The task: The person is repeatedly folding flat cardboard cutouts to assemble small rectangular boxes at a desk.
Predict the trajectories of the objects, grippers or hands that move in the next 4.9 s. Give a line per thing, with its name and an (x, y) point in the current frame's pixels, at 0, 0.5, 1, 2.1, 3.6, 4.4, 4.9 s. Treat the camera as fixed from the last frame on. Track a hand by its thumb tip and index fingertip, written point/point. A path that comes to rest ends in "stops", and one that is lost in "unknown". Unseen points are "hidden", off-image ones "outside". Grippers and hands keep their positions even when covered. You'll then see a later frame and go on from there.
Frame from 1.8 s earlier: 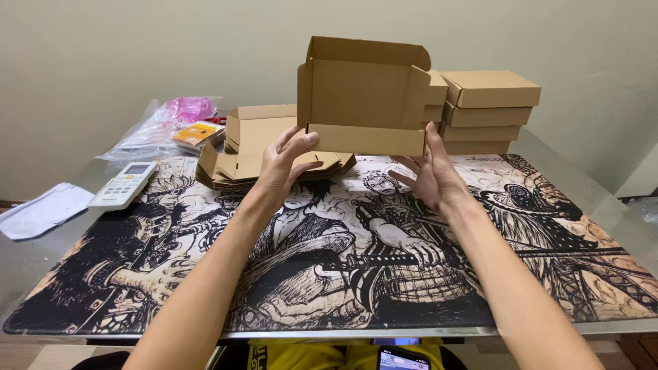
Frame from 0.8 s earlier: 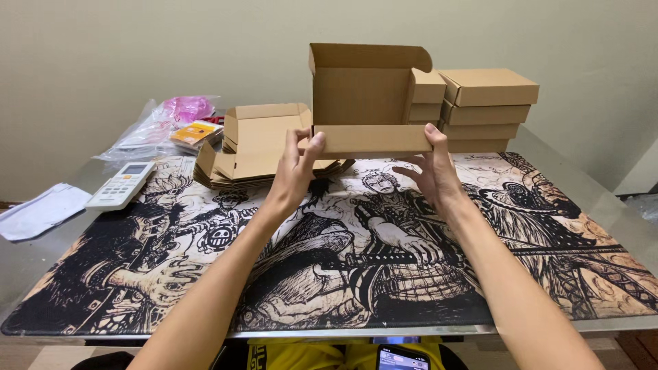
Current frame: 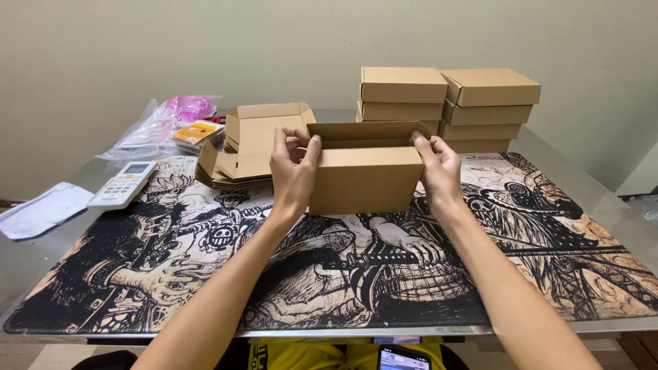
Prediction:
small brown cardboard box: (366, 171) (366, 170) (365, 171) (370, 170) (367, 176) (368, 174) (379, 138)
left hand: (314, 138)/(306, 139) (314, 129)/(317, 131) (326, 136)/(311, 124) (334, 144)/(330, 134) (333, 142)/(324, 141) (320, 138)/(319, 140) (331, 124)/(325, 104)
right hand: (414, 135)/(414, 142) (419, 131)/(415, 138) (422, 132)/(414, 136) (429, 127)/(425, 132) (421, 127)/(413, 133) (412, 138)/(409, 156) (439, 120)/(435, 117)

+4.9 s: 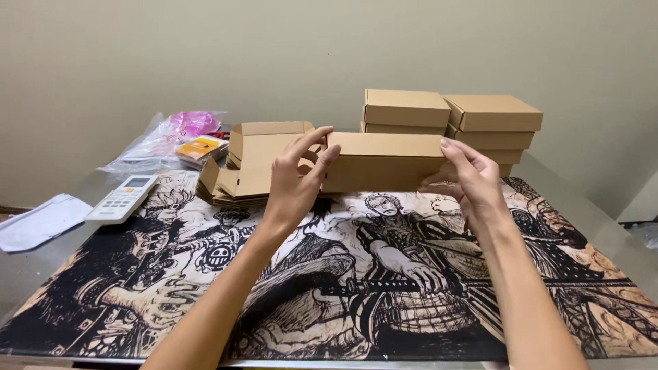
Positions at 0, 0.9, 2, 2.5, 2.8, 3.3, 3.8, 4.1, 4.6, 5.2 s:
small brown cardboard box: (383, 161) (393, 124) (412, 129) (381, 139) (336, 133) (289, 128) (326, 140) (330, 137) (335, 140) (342, 139)
flat cardboard box cutout: (262, 164) (262, 164) (276, 166) (258, 151) (258, 151) (258, 174) (224, 173) (229, 170) (229, 174) (227, 184)
stack of flat cardboard cutouts: (249, 195) (249, 195) (267, 189) (257, 178) (257, 178) (255, 197) (217, 199) (219, 198) (214, 203) (208, 217)
left hand: (336, 146)/(331, 126) (366, 154)/(357, 96) (344, 201)/(345, 174) (315, 122)/(313, 140) (289, 129)/(288, 135) (248, 121)/(245, 125) (297, 120)/(294, 128) (316, 132)/(308, 130) (315, 139)/(302, 135) (309, 146)/(307, 126)
right hand: (444, 145)/(439, 142) (434, 139)/(443, 124) (461, 145)/(468, 132) (426, 152)/(430, 135) (374, 156)/(393, 129) (314, 188)/(326, 184) (312, 211)/(320, 196) (308, 217)/(299, 211) (291, 214)/(291, 214) (287, 232)/(284, 228)

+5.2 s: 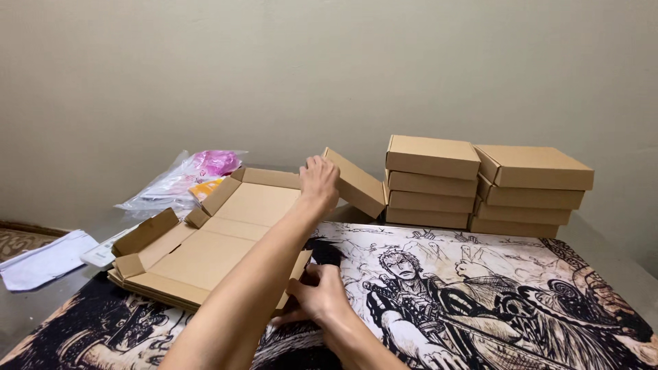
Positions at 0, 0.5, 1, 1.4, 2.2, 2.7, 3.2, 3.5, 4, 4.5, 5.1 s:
small brown cardboard box: (356, 184) (362, 187) (345, 203) stops
flat cardboard box cutout: (221, 236) (217, 252) (213, 239) (203, 269) (169, 260) (177, 257) (175, 257) (184, 246) (154, 213) (193, 175) (396, 205)
stack of flat cardboard cutouts: (200, 269) (200, 283) (229, 287) (196, 307) (157, 301) (156, 309) (155, 313) (145, 332) (128, 334) (135, 315) (135, 315)
left hand: (322, 189)/(322, 169) (327, 201)/(329, 182) (330, 196)/(314, 186) (152, 261)/(134, 251) (91, 266)/(100, 252) (90, 257)/(91, 253) (78, 247)/(87, 245) (65, 241)/(75, 238) outside outside (312, 139)/(308, 126)
right hand: (286, 288)/(284, 282) (280, 298)/(286, 300) (307, 272)/(298, 270) (305, 282)/(300, 277) (268, 266)/(276, 239) (276, 264)/(288, 232) (278, 258)/(280, 237) (279, 254)/(276, 231) (275, 246)/(286, 232) (277, 256)/(296, 214) (472, 197)/(478, 191)

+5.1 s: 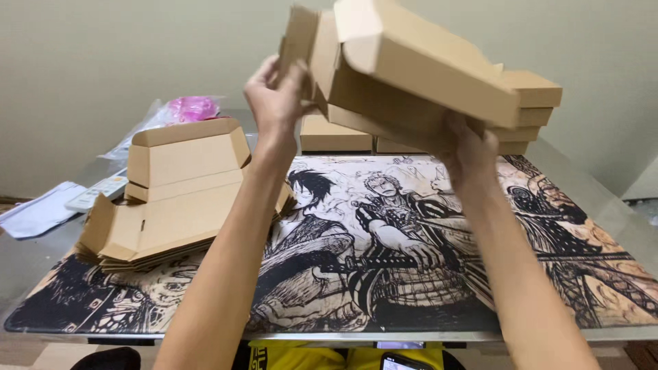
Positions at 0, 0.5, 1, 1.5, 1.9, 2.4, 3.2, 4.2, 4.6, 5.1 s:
flat cardboard box cutout: (396, 82) (385, 130) (328, 120) (335, 105) (340, 109) (352, 121) (307, 90) (324, 85) (344, 120) (331, 137)
left hand: (301, 62)/(294, 50) (319, 133)/(317, 97) (265, 94)/(272, 117) (287, 92)/(293, 119) (280, 95)/(277, 112) (319, 129)/(306, 133) (284, 108)/(278, 119) (303, 107)/(298, 117) (305, 115)/(287, 120) (287, 112)/(287, 120)
right hand: (451, 113)/(456, 109) (438, 133)/(448, 130) (440, 122)/(442, 124) (431, 133)/(436, 109) (413, 137)/(437, 115) (433, 135)/(443, 126) (382, 153)/(384, 142) (397, 137)/(399, 142) (498, 112)/(469, 115) (425, 131)/(418, 141)

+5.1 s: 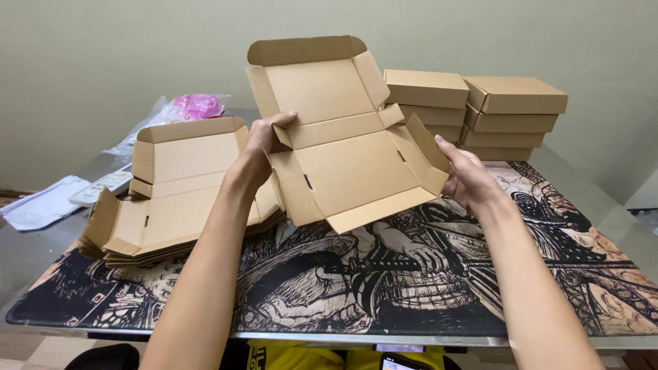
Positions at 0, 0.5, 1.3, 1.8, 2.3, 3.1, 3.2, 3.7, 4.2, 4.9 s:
flat cardboard box cutout: (339, 139) (349, 137) (384, 111) (386, 103) (378, 110) (374, 136) (376, 137) (376, 154) (377, 157) (376, 166)
left hand: (297, 113)/(296, 121) (268, 84)/(310, 120) (336, 127)/(330, 122) (335, 137)/(312, 104) (325, 135)/(316, 104) (328, 141)/(314, 112) (328, 142)/(316, 113) (330, 161)/(333, 135) (326, 155)/(337, 137) (309, 138)/(322, 128)
right hand: (433, 136)/(425, 146) (422, 161)/(416, 149) (433, 146)/(443, 134) (437, 141)/(447, 131) (422, 149)/(433, 138) (443, 138)/(440, 131) (445, 139)/(441, 130) (425, 145)/(429, 140) (427, 146)/(432, 145) (425, 153)/(442, 133)

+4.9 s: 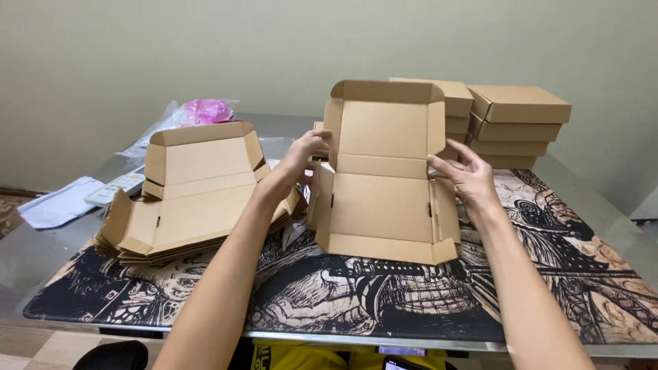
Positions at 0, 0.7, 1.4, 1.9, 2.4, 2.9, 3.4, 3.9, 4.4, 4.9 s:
flat cardboard box cutout: (382, 173) (373, 193) (373, 201) (375, 210) (378, 226) (385, 233) (388, 235) (394, 203) (343, 112) (334, 105)
left hand: (318, 145)/(330, 135) (313, 115)/(315, 129) (336, 132)/(326, 119) (333, 137)/(331, 118) (328, 136)/(332, 125) (346, 155)/(346, 143) (345, 189)/(351, 170) (345, 180)/(343, 160) (300, 122)/(280, 128) (291, 118)/(271, 129)
right hand: (431, 160)/(447, 142) (424, 156)/(426, 158) (421, 164)/(433, 129) (420, 167)/(425, 127) (427, 150)/(433, 133) (438, 158)/(439, 143) (442, 155)/(444, 148) (471, 136)/(466, 130) (450, 144)/(451, 134) (436, 158)/(443, 135)

